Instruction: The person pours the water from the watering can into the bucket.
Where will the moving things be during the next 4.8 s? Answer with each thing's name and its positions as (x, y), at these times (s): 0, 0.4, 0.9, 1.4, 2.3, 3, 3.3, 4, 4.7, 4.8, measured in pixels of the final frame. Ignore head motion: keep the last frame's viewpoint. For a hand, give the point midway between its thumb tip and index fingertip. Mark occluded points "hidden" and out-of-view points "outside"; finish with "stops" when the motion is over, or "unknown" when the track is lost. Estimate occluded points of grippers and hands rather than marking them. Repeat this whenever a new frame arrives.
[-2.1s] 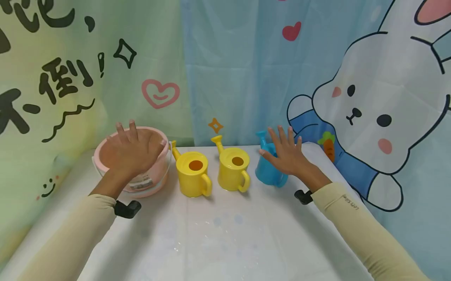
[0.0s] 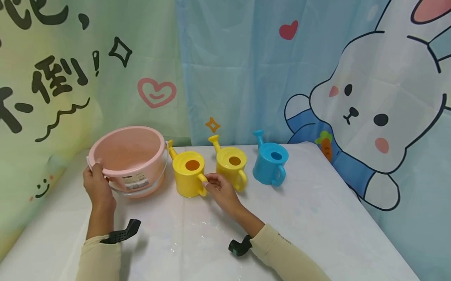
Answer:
yellow watering can: (190, 174) (189, 175) (195, 178) (204, 182) (205, 178) (196, 169) (193, 168) (191, 164) stops
right hand: (210, 178) (207, 182) (215, 183) (226, 178) (229, 176) (223, 163) (220, 160) (217, 152) (210, 146) (209, 145)

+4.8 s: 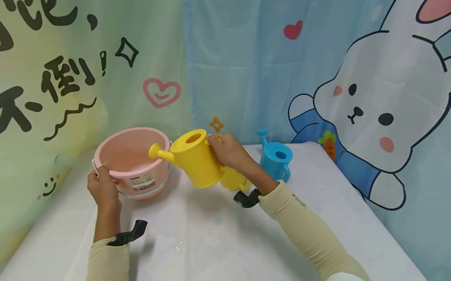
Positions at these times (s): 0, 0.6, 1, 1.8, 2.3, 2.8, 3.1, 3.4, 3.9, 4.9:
yellow watering can: (197, 159) (196, 157) (196, 155) (195, 153) (193, 152) (193, 150) (192, 150) (191, 150) stops
right hand: (215, 144) (215, 142) (213, 140) (209, 137) (205, 136) (205, 134) (203, 134) (202, 133) (199, 131) (198, 129)

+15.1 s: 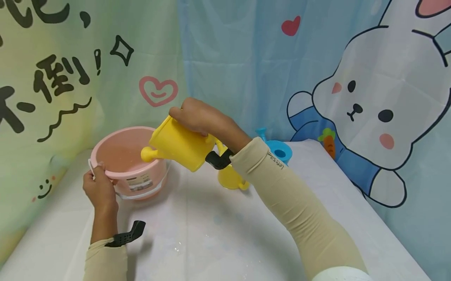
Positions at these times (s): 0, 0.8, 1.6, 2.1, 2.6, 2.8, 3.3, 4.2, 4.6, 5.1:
yellow watering can: (182, 143) (180, 142) (183, 148) (184, 152) (185, 155) (185, 156) (188, 161) (190, 154) (191, 152) (194, 158)
right hand: (188, 122) (186, 122) (194, 129) (201, 132) (205, 137) (206, 139) (211, 146) (215, 150) (214, 153) (215, 158)

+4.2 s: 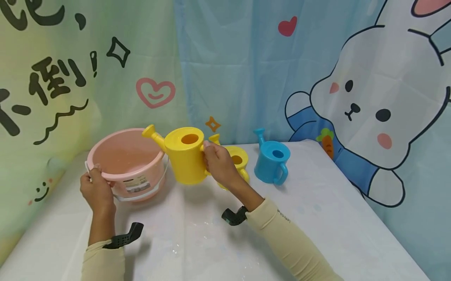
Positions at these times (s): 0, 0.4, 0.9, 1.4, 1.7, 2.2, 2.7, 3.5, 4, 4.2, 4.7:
yellow watering can: (187, 155) (188, 153) (191, 159) (192, 171) (193, 174) (195, 177) (196, 181) stops
right hand: (212, 151) (211, 154) (212, 159) (212, 166) (211, 170) (213, 175) (216, 186) (216, 186) (229, 183) (237, 181) (260, 168)

